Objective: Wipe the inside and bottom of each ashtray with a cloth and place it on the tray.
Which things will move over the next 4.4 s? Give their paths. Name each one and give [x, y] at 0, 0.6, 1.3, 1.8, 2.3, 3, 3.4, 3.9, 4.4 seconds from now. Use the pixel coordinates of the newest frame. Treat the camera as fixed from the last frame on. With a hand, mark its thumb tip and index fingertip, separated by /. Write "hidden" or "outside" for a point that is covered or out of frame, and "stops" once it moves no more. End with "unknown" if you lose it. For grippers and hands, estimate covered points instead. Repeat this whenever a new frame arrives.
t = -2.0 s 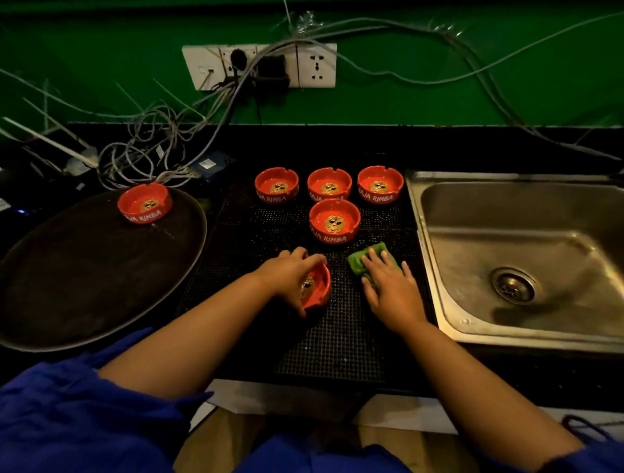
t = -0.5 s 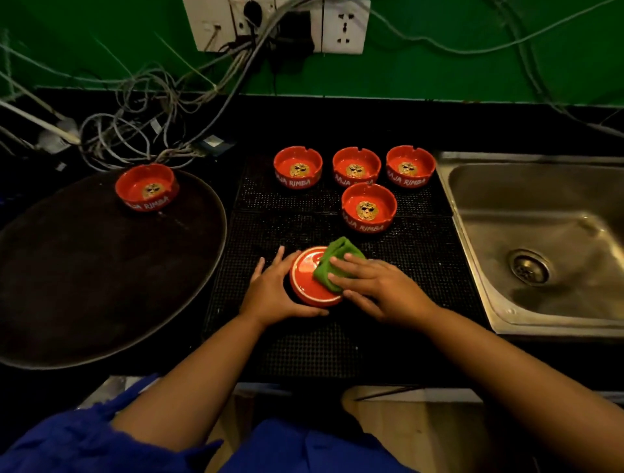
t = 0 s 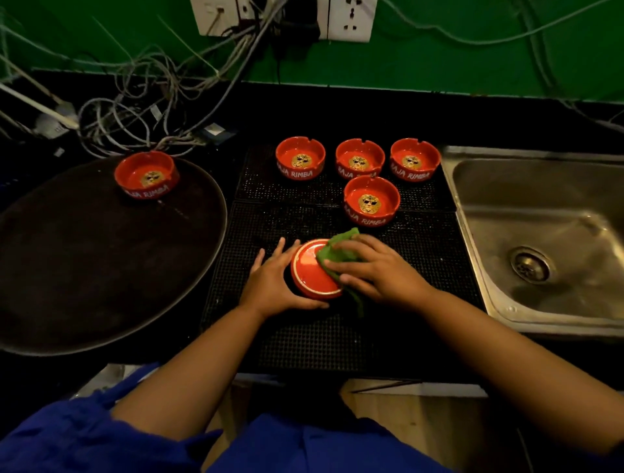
red ashtray: [318, 268] [315, 273] [322, 268] [325, 269] [318, 271] [321, 268] [330, 270] [316, 274] [300, 247]
green cloth: [341, 256] [321, 242] [345, 250] [363, 258] [325, 248] [344, 266] [412, 267] [422, 267] [422, 267]
left hand: [326, 307]/[303, 238] [327, 307]/[305, 239] [328, 307]/[305, 238] [330, 310]/[303, 238] [330, 310]/[306, 238] [325, 308]/[303, 241] [331, 312]/[301, 237] [276, 315]/[272, 273] [262, 302]/[267, 270]
right hand: [339, 272]/[324, 259] [314, 264]/[298, 240] [344, 275]/[321, 254] [370, 273]/[341, 261] [322, 269]/[308, 249] [346, 294]/[326, 284] [409, 257]/[407, 233] [309, 316]/[296, 237] [276, 267]/[314, 213]

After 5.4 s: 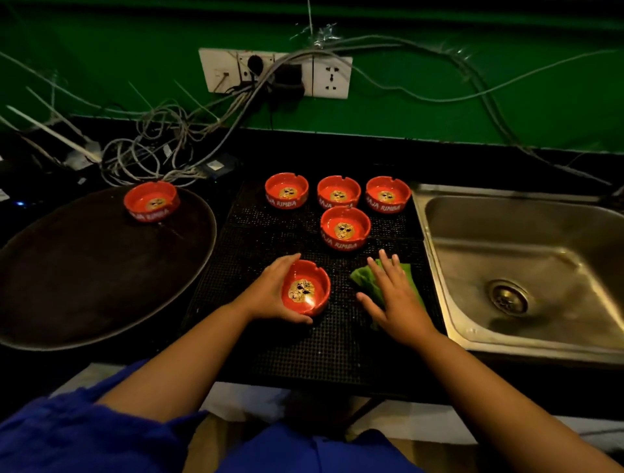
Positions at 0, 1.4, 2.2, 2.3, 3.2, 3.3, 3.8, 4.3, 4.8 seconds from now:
red ashtray: [304, 289] [97, 222] [99, 204] stops
red ashtray: [345, 227] [345, 227] [345, 227] [345, 227] [347, 227] [344, 229] [312, 284] [309, 285] [303, 289]
green cloth: [382, 283] [382, 283] [382, 283] [382, 283] [382, 283] [382, 283] [380, 294] [394, 252] [307, 280]
left hand: [310, 322]/[299, 251] [113, 218]/[64, 204] [118, 178]/[91, 166] [142, 179]/[127, 163] [359, 247]/[329, 201] [357, 250]/[327, 203] [324, 315]/[293, 253] [320, 306]/[293, 254] [275, 260]/[283, 259]
right hand: [357, 293]/[368, 254] [178, 226]/[201, 205] [173, 219]/[193, 203] [182, 225]/[199, 207] [380, 280]/[393, 256] [378, 279]/[396, 255] [373, 287]/[394, 264] [386, 260]/[394, 240] [304, 284]/[307, 267]

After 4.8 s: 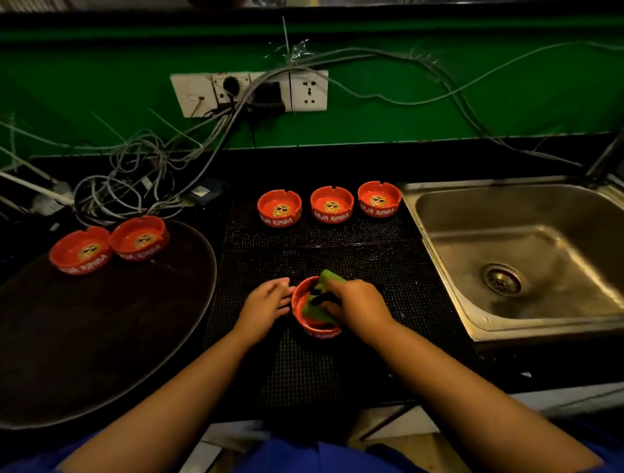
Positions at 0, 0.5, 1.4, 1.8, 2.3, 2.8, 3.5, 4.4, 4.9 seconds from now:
green cloth: [323, 298] [321, 302] [318, 306] [322, 297] [316, 307] [318, 307] [319, 308] [330, 314] [330, 301]
left hand: [285, 282]/[292, 279] [302, 288]/[303, 286] [301, 286]/[303, 285] [302, 286]/[303, 285] [302, 286]/[303, 285] [303, 284]/[303, 284] [303, 285]/[305, 282] [303, 285]/[305, 284] [302, 287]/[301, 287]
right hand: [321, 303]/[319, 285] [328, 292]/[323, 277] [313, 322]/[308, 316] [301, 310]/[301, 291] [313, 320]/[302, 306] [312, 318]/[303, 302] [312, 328]/[306, 315] [323, 323]/[315, 322] [325, 319]/[322, 299]

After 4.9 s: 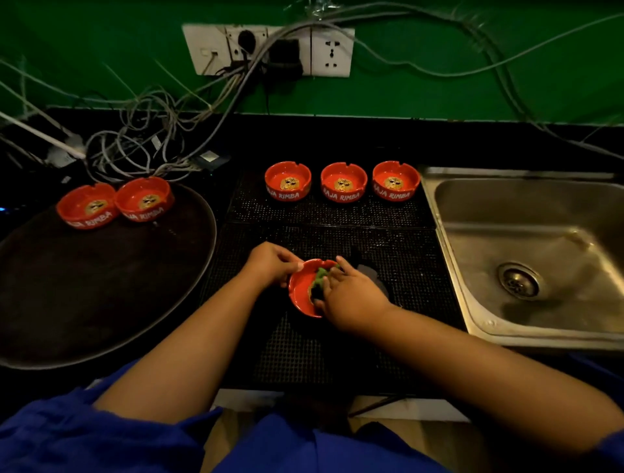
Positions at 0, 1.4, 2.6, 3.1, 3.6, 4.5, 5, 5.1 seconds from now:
red ashtray: [316, 288] [318, 288] [318, 285] [318, 287] [322, 285] [328, 275] [327, 282] [331, 277]
green cloth: [327, 283] [330, 272] [327, 280] [331, 278] [355, 276] [341, 288] [337, 288] [343, 288]
left hand: [300, 266]/[300, 265] [301, 267]/[302, 265] [302, 266]/[305, 267] [302, 265]/[304, 266] [304, 266]/[304, 268] [324, 262]/[315, 266] stops
right hand: [319, 301]/[319, 280] [335, 302]/[326, 265] [301, 299]/[296, 284] [311, 314]/[313, 312] [316, 298]/[326, 287] [300, 284]/[317, 269] [303, 293]/[313, 283] [296, 283]/[316, 268]

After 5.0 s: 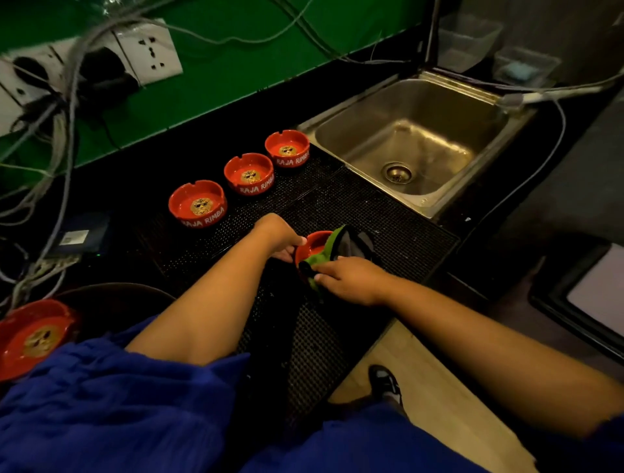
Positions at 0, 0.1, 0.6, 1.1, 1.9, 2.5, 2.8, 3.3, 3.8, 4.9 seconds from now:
red ashtray: [319, 256] [318, 250] [316, 254] [326, 257] [343, 225] [322, 238] [323, 250] stops
green cloth: [336, 251] [340, 247] [335, 245] [337, 235] [368, 182] [364, 188] [340, 187] [334, 235] [338, 227] [350, 216]
left hand: [306, 241]/[298, 251] [307, 242]/[297, 250] [306, 239]/[300, 250] [306, 242]/[302, 246] [366, 251]/[329, 198] [355, 247]/[293, 233] [354, 272]/[289, 244] [349, 272]/[294, 236] stops
right hand: [316, 275]/[310, 266] [304, 274]/[302, 252] [316, 279]/[307, 265] [345, 265]/[337, 258] [374, 167]/[368, 181] [369, 174]/[368, 190] [344, 170]/[349, 187] [346, 253]/[324, 252] [344, 246]/[325, 246] [336, 202]/[342, 198]

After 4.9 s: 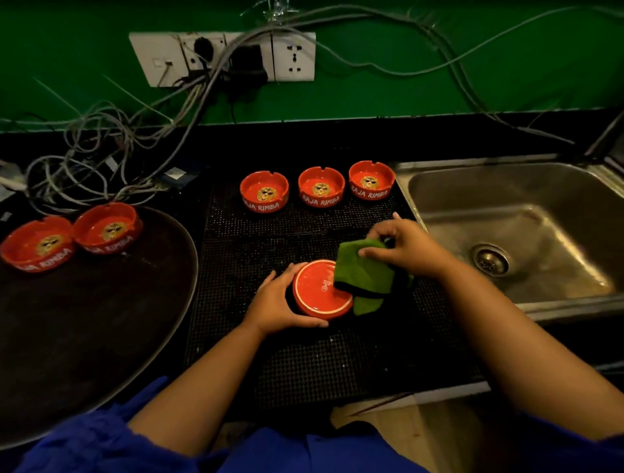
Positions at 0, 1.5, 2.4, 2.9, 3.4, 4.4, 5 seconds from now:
red ashtray: [323, 289] [326, 282] [329, 295] [332, 291] [333, 293] [314, 278] [340, 291]
green cloth: [366, 273] [335, 293] [344, 281] [346, 285] [352, 254] [404, 253] [404, 253]
left hand: [328, 327]/[311, 260] [297, 280]/[302, 271] [276, 249]/[321, 251] [279, 253]/[314, 253] [310, 251]/[302, 254] [275, 313]/[261, 281] [284, 317]/[262, 279]
right hand: [360, 253]/[367, 252] [312, 316]/[303, 301] [327, 292]/[327, 271] [318, 297]/[317, 278] [347, 258]/[353, 244] [301, 302]/[302, 248] [342, 331]/[352, 264]

